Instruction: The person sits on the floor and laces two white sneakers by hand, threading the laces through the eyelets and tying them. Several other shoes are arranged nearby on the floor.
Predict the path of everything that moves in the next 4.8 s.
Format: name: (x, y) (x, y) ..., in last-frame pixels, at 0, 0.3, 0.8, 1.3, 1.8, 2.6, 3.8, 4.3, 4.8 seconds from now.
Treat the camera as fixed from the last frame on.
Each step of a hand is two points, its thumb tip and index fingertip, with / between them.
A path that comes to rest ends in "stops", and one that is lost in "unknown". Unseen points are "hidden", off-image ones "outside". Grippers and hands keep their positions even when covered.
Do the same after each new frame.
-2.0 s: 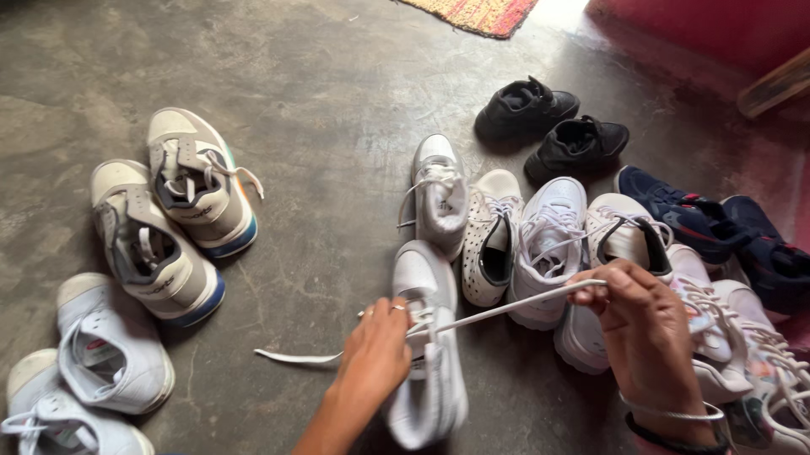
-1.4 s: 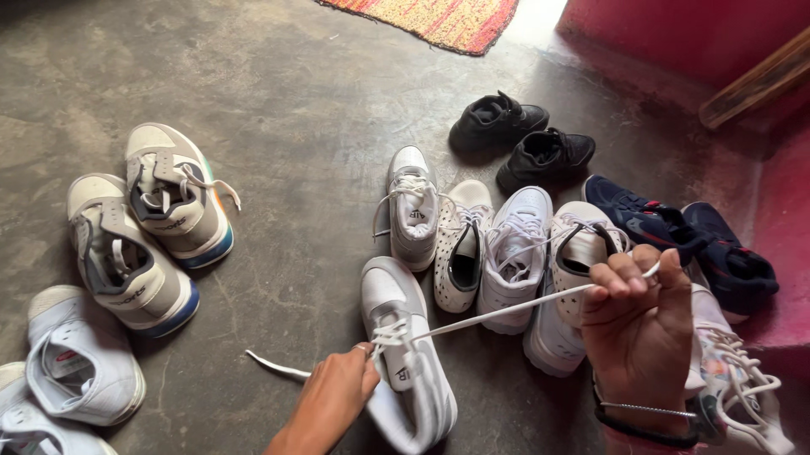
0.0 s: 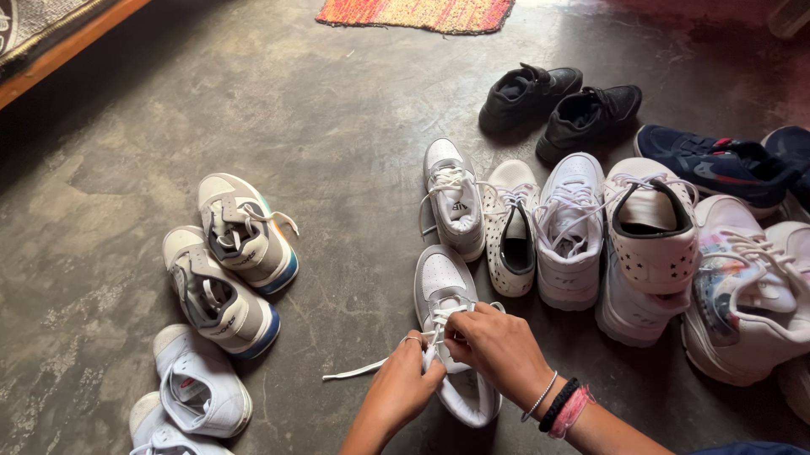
white and grey high-top sneaker: (453, 329) (455, 332) (454, 332) (456, 331) (456, 334) (439, 338) (436, 343) (446, 336) (444, 338)
white shoelace of the high-top sneaker: (439, 325) (440, 327) (439, 326) (435, 329) (419, 334) (424, 331) (387, 346) (426, 322) (428, 321)
left hand: (436, 361)/(425, 351) (449, 359)/(426, 357) (429, 337)/(427, 345) (421, 325)/(413, 325) (333, 300)/(329, 306) (372, 321)/(378, 312) (311, 286)/(329, 290) (442, 352)/(444, 350) (451, 338)/(445, 334)
right hand: (448, 343)/(458, 337) (448, 346)/(449, 331) (445, 345)/(451, 336) (443, 345)/(449, 328) (445, 346)/(448, 316) (522, 346)/(518, 333) (465, 343)/(469, 317) (505, 328)/(500, 308) (498, 329)/(496, 310)

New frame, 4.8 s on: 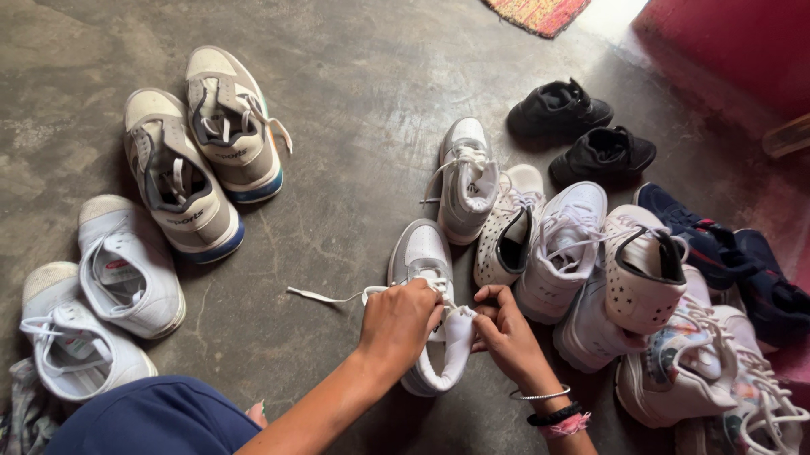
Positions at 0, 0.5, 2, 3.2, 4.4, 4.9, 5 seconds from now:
white and grey high-top sneaker: (429, 307) (428, 305) (430, 304) (446, 296) (440, 299) stops
white shoelace of the high-top sneaker: (424, 286) (426, 283) (431, 280) (446, 284) (445, 285) stops
left hand: (442, 309)/(436, 303) (437, 307)/(429, 310) (448, 307)/(439, 302) (436, 327)/(405, 332) (431, 322)/(396, 321) (411, 322)/(399, 314) (415, 320)/(400, 310)
right hand: (476, 315)/(478, 297) (474, 315)/(477, 297) (464, 314)/(459, 303) (449, 316)/(448, 295) (441, 322)/(449, 314) (441, 314)/(448, 308) (442, 315)/(450, 309)

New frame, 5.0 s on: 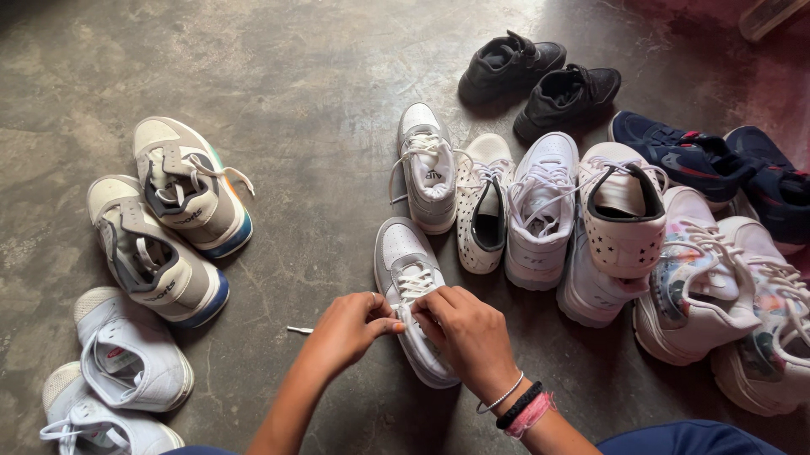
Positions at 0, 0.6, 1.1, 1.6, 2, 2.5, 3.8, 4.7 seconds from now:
white and grey high-top sneaker: (415, 301) (420, 302) (394, 315) (401, 315) (400, 314) (401, 313) (400, 301) (402, 293)
white shoelace of the high-top sneaker: (413, 287) (421, 286) (392, 307) (397, 308) (399, 306) (399, 303) (397, 285) (400, 278)
left hand: (401, 328)/(387, 322) (425, 315)/(409, 309) (424, 350)/(385, 335) (392, 358)/(385, 338) (393, 355)/(388, 337) (398, 354)/(390, 329) (376, 322)/(380, 299) (380, 320)/(383, 302)
right hand: (418, 319)/(424, 311) (445, 312)/(440, 299) (412, 344)/(408, 331) (413, 342)/(410, 332) (404, 351)/(411, 340) (408, 349)/(409, 336) (400, 318)/(405, 306) (395, 315)/(396, 305)

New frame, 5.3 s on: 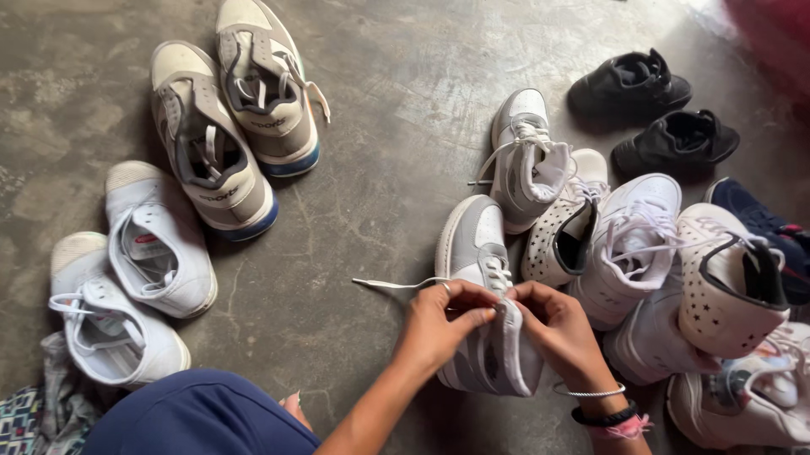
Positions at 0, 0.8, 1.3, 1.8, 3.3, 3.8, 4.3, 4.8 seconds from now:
white and grey high-top sneaker: (487, 297) (478, 298) (476, 301) (473, 294) (470, 287) (463, 289) (431, 269) (439, 273)
white shoelace of the high-top sneaker: (494, 278) (488, 281) (485, 280) (481, 275) (484, 273) (484, 274) (426, 257) (432, 260)
left hand: (490, 315)/(491, 300) (492, 314)/(496, 305) (485, 317)/(488, 307) (471, 304)/(482, 295) (470, 287)/(461, 283) (448, 258)/(443, 259) (408, 302)/(393, 251) (403, 295)/(404, 250)
right hand: (510, 303)/(505, 303) (513, 309)/(505, 310) (507, 316)/(504, 301) (507, 312)/(489, 271) (483, 304)/(486, 263) (471, 306)/(498, 261) (437, 321)/(466, 269) (430, 339)/(443, 294)

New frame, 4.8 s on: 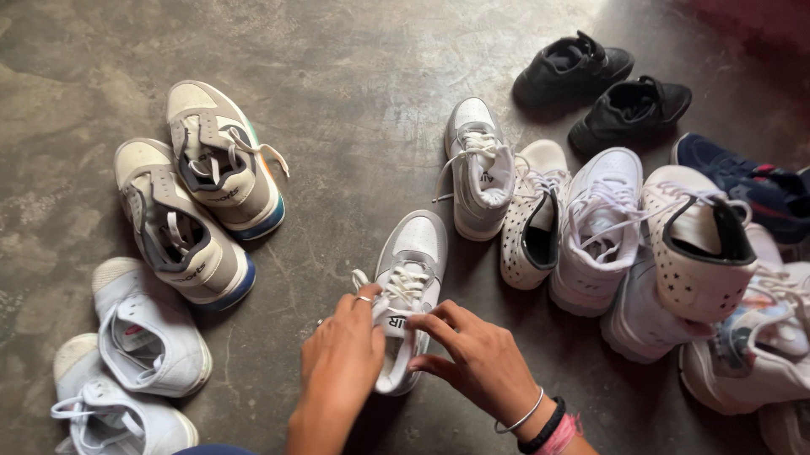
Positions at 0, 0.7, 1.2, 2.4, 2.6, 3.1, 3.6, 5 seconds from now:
white and grey high-top sneaker: (408, 298) (403, 292) (391, 300) (377, 296) (377, 294) (377, 292) (392, 279) (413, 269)
white shoelace of the high-top sneaker: (401, 287) (392, 281) (383, 288) (328, 282) (329, 272) (344, 269) (380, 252) (414, 256)
left hand: (380, 329)/(373, 284) (362, 321)/(325, 271) (356, 288)/(369, 269) (426, 294)/(424, 272) (429, 304)/(428, 297) (425, 298)/(430, 295) (414, 291)/(418, 283) (384, 299)/(378, 268)
right hand: (410, 368)/(412, 319) (411, 368)/(427, 330) (425, 339)/(432, 303) (455, 318)/(449, 308) (455, 321)/(449, 309) (444, 321)/(443, 307) (446, 314)/(438, 307) (492, 280)/(481, 289)

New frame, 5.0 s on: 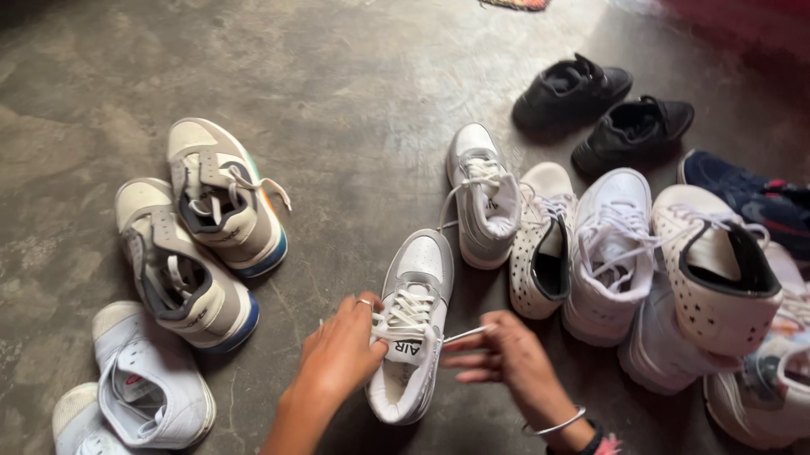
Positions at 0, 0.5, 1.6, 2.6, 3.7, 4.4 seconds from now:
white and grey high-top sneaker: (411, 324) (355, 311) (394, 213) (425, 173) stops
white shoelace of the high-top sneaker: (411, 311) (331, 301) (147, 258) stops
white canvas sneaker without laces: (149, 375) (149, 375) (149, 375) (149, 375) (236, 327) (502, 337)
white canvas sneaker with laces: (91, 427) (91, 427) (91, 427) (91, 427) (124, 401) (453, 417)
left hand: (381, 341)/(375, 307) (305, 314)/(312, 298) (348, 269)/(334, 259) (322, 236)/(329, 224) (292, 263)/(273, 222) (459, 311)/(462, 310)
right hand: (492, 318)/(481, 327) (522, 298)/(516, 303) (406, 273)/(377, 236) (267, 380)/(244, 349) (249, 349)/(259, 337) (514, 426)/(508, 415)

